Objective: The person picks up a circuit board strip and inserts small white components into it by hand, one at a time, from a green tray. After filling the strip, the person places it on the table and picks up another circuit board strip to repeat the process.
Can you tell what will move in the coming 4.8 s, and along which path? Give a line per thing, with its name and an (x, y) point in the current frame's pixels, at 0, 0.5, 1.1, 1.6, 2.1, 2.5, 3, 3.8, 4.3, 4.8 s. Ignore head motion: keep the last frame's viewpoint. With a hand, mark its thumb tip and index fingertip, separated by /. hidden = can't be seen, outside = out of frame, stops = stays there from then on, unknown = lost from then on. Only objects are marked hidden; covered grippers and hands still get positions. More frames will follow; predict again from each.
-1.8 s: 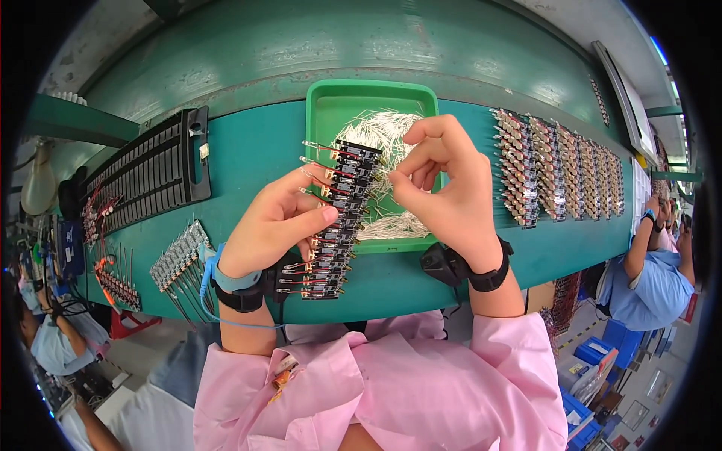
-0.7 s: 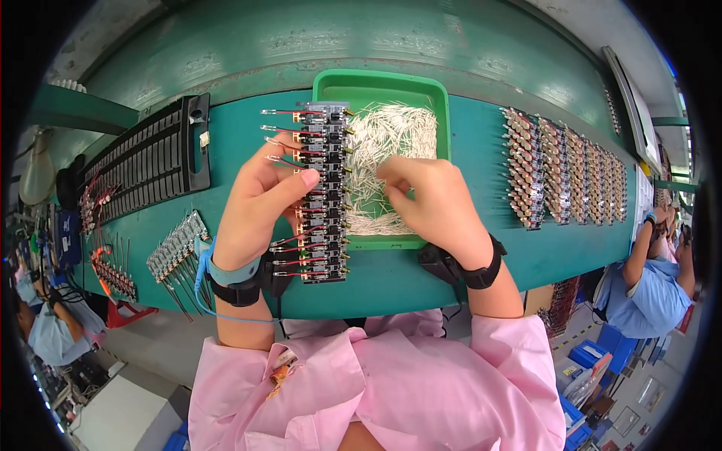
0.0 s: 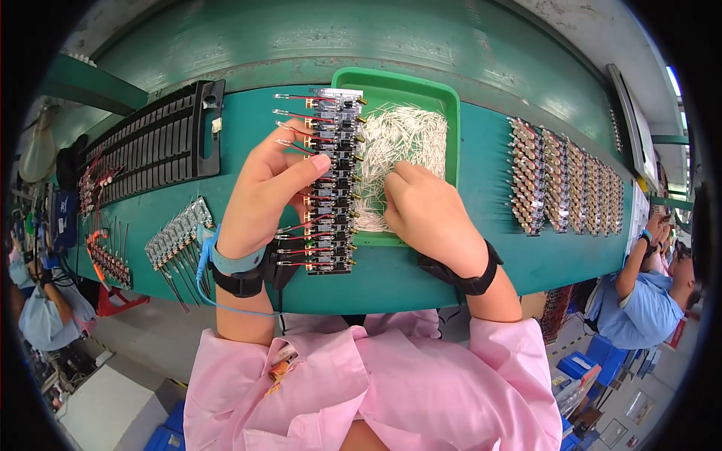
black circuit board strip with red wires: (333, 183) (337, 185) (341, 187) (344, 189) (348, 191) (357, 209) (358, 214) (358, 214) (357, 215) hidden
left hand: (322, 155)/(320, 135) (327, 154)/(327, 135) (335, 154)/(337, 137) (339, 156)/(341, 142) (343, 160)/(342, 146) (358, 186)/(358, 167) (355, 193)/(358, 176) stops
right hand: (396, 200)/(397, 195) (406, 202)/(405, 193) (406, 192)/(401, 182) (393, 203)/(403, 199) (396, 206)/(400, 199) (419, 176)/(415, 163) (424, 166)/(424, 157) stops

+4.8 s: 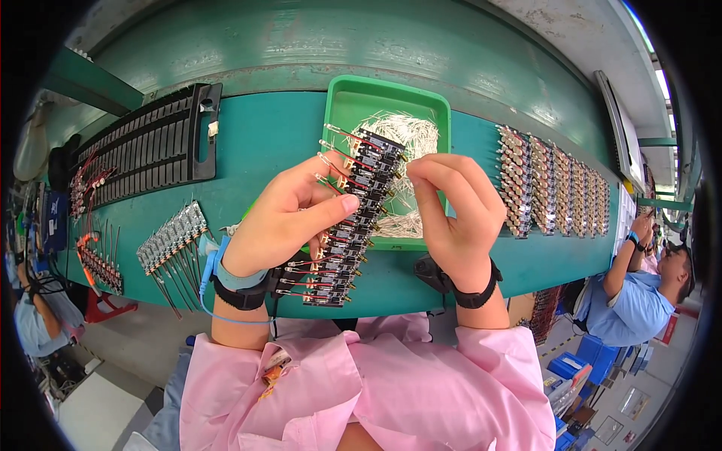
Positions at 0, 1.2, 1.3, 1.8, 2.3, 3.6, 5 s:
black circuit board strip with red wires: hidden (338, 196) (338, 196) (339, 194) (340, 199) (351, 215) (352, 219)
right hand: (420, 174)/(421, 167) (391, 209)/(393, 199) (390, 210)/(392, 200) (387, 215)/(385, 208) (403, 193)/(400, 188) (405, 185)/(410, 176) (402, 190)/(402, 178)

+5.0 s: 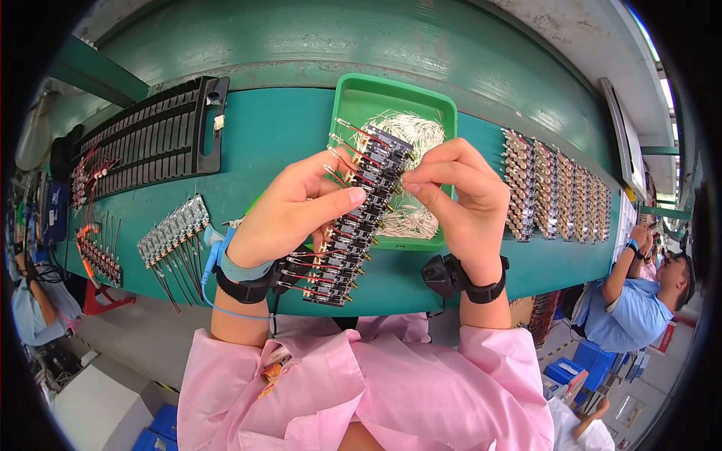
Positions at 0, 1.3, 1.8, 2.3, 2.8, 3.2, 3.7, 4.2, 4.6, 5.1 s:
left hand: (363, 189)/(364, 179) (362, 188)/(363, 180) (362, 186)/(361, 176) (362, 188)/(363, 178) (361, 183)/(367, 170) (360, 185)/(366, 173) (362, 184)/(366, 172) (362, 182)/(366, 173) (362, 180)/(368, 168) (357, 173)/(363, 158)
right hand: (408, 189)/(409, 177) (416, 187)/(412, 177) (418, 183)/(416, 178) (417, 176)/(418, 167) (407, 202)/(411, 192) (404, 204)/(409, 193) (406, 209)/(408, 201) (411, 198)/(411, 192) (412, 185)/(413, 181) (410, 178)/(415, 168)

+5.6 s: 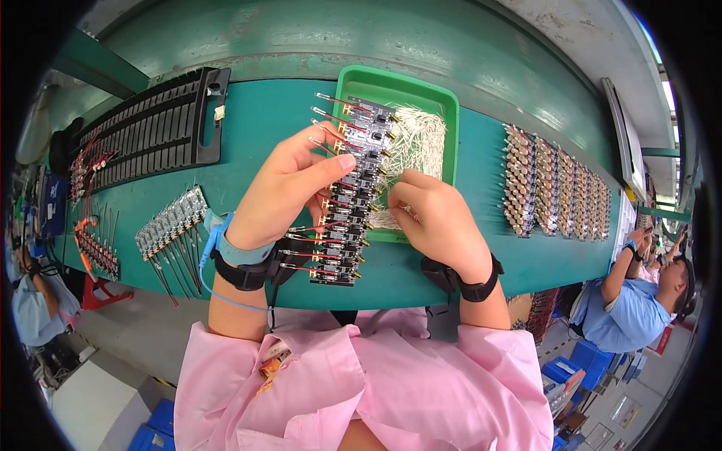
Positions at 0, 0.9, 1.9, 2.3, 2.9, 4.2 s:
right hand: (402, 209)/(399, 203) (399, 192)/(400, 184) (399, 196)/(399, 188) (404, 191)/(410, 187) (399, 179)/(402, 169) (393, 200)/(398, 192)

